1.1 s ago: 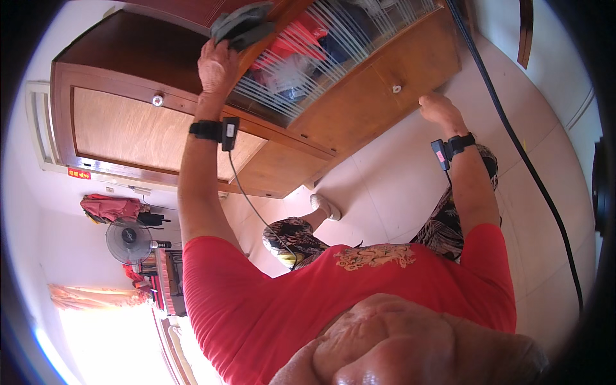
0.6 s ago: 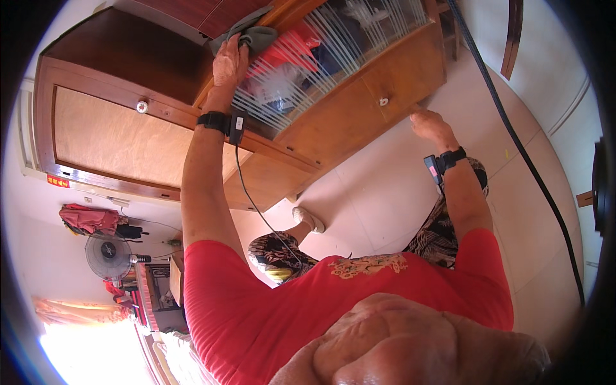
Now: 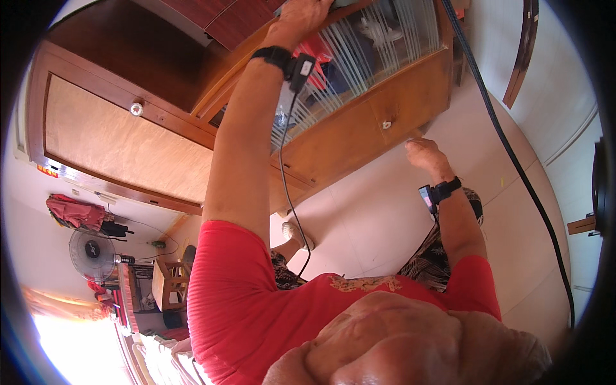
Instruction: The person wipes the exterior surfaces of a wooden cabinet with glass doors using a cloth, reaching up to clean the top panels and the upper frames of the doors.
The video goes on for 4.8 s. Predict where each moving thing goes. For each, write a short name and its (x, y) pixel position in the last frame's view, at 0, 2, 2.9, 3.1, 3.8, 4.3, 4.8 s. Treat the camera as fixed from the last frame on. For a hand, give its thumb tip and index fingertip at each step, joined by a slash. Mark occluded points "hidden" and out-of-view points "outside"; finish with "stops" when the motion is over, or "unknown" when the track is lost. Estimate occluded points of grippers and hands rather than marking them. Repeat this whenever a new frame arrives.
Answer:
gray-green cleaning cloth: (339, 3) (242, 66) (232, 66) (237, 67) (231, 89) (221, 86) (212, 87)
left hand: (324, 6)/outside (231, 66)/(229, 60) (220, 74)/(220, 55) (219, 74)/(226, 62) (234, 92)/(224, 65) (223, 100)/(210, 80) (218, 98)/(209, 80)
right hand: (414, 150)/(414, 151) (413, 163)/(415, 159) (405, 168)/(405, 160) (406, 168)/(405, 160) (412, 164)/(412, 161) (407, 166)/(407, 161) (397, 163)/(396, 157)

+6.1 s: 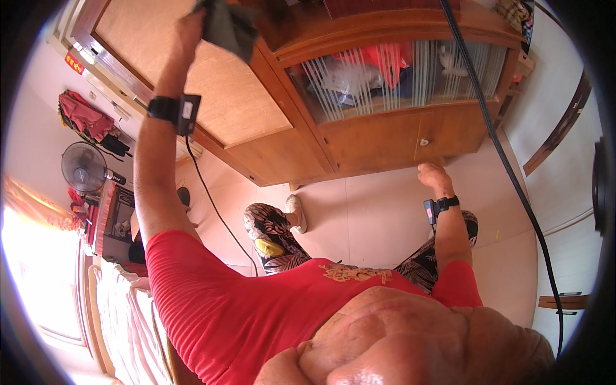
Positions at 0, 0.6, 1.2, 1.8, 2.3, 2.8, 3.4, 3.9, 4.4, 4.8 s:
gray-green cleaning cloth: (229, 27) (233, 2) hidden hidden (228, 52) (229, 46) (277, 74) (290, 86) (272, 62) (254, 73)
left hand: (202, 10)/(205, 19) (245, 22)/outside outside outside (252, 62)/(233, 44) (252, 55)/(245, 35) (259, 76)/(255, 72) (282, 91)/(270, 90) (236, 71)/(236, 71) (253, 75)/(242, 70)

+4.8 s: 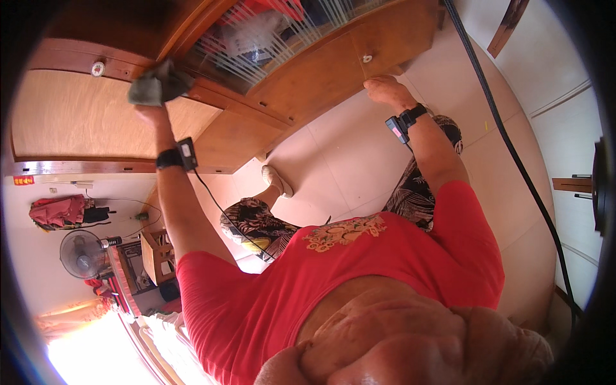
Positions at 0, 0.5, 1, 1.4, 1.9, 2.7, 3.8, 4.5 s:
gray-green cleaning cloth: (159, 85) (190, 115) (86, 117) (190, 103) (167, 123) (139, 150) (255, 104) (208, 158)
left hand: (158, 88)/(147, 90) (175, 120)/(174, 122) (101, 87)/(94, 79) (208, 104)/(201, 96) (102, 87)/(96, 86) (138, 141)/(137, 139) (233, 114)/(254, 100) (190, 172)/(203, 159)
right hand: (377, 89)/(375, 89) (366, 88)/(366, 88) (368, 93)/(367, 87) (372, 91)/(372, 88) (373, 91)/(371, 85) (370, 95)/(367, 89) (320, 131)/(316, 127) (295, 150)/(293, 147)

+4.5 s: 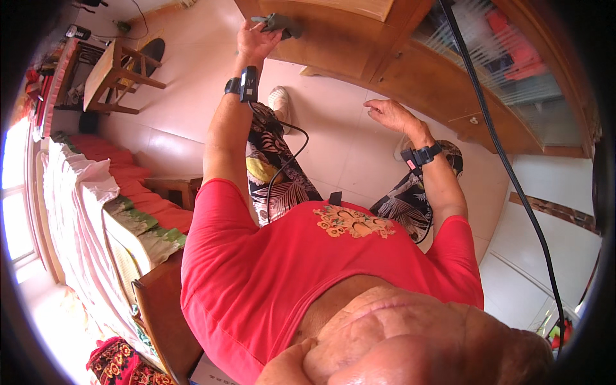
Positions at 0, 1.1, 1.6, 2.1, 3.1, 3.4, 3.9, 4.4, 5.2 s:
gray-green cleaning cloth: (276, 25) (338, 50) hidden hidden (416, 29) (425, 13) (410, 28) (391, 40) (372, 20)
left hand: (246, 19)/(269, 20) (287, 25)/(329, 31) (272, 25)/(300, 23) (272, 28)/(295, 25) (272, 27)/(292, 26) (278, 25)/(297, 24) (271, 25)/(290, 24) (267, 25)/(287, 22) (253, 29)/(270, 23)
right hand: (374, 113)/(369, 107) (344, 33)/(340, 23) outside outside (422, 43)/(420, 42) (439, 13)/(438, 6) (422, 30)/(422, 29) (387, 51)/(385, 51) (284, 12)/(287, 12)

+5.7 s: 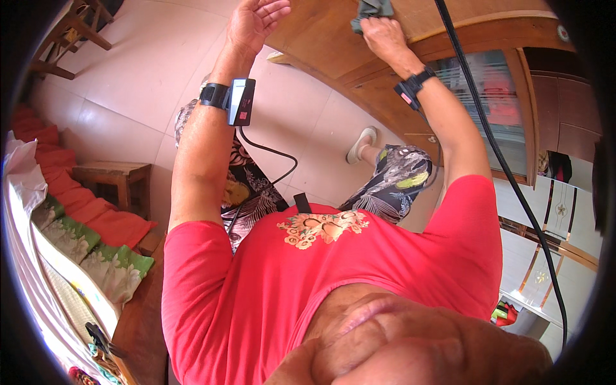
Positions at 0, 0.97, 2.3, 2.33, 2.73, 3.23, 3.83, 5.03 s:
gray-green cleaning cloth: (372, 12) hidden hidden hidden (294, 49) (354, 51) (378, 60) (347, 90)
left hand: outside (209, 5)/outside (205, 4)/outside (204, 5)/outside (208, 3)/outside outside outside (337, 77)/(338, 72)
right hand: (367, 28)/(368, 27) outside (286, 22)/(284, 18) (284, 25)/(282, 21) (304, 59)/(302, 55) (376, 67)/(372, 62) (395, 75)/(391, 72) (356, 77)/(354, 75)

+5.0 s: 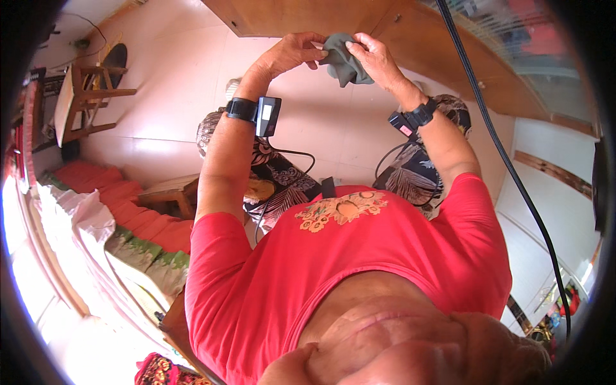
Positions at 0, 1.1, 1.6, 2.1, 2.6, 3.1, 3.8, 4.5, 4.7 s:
gray-green cleaning cloth: (346, 60) outside outside outside hidden hidden hidden hidden hidden
left hand: (326, 52)/(329, 45) outside outside outside unknown
right hand: (347, 43)/(349, 42) (363, 28)/(360, 32) (378, 29)/(375, 30) (382, 30)/(377, 34) (374, 34)/(372, 38) (377, 27)/(373, 29) (365, 38)/(363, 40) (367, 49)/(364, 50) (368, 50)/(365, 51)

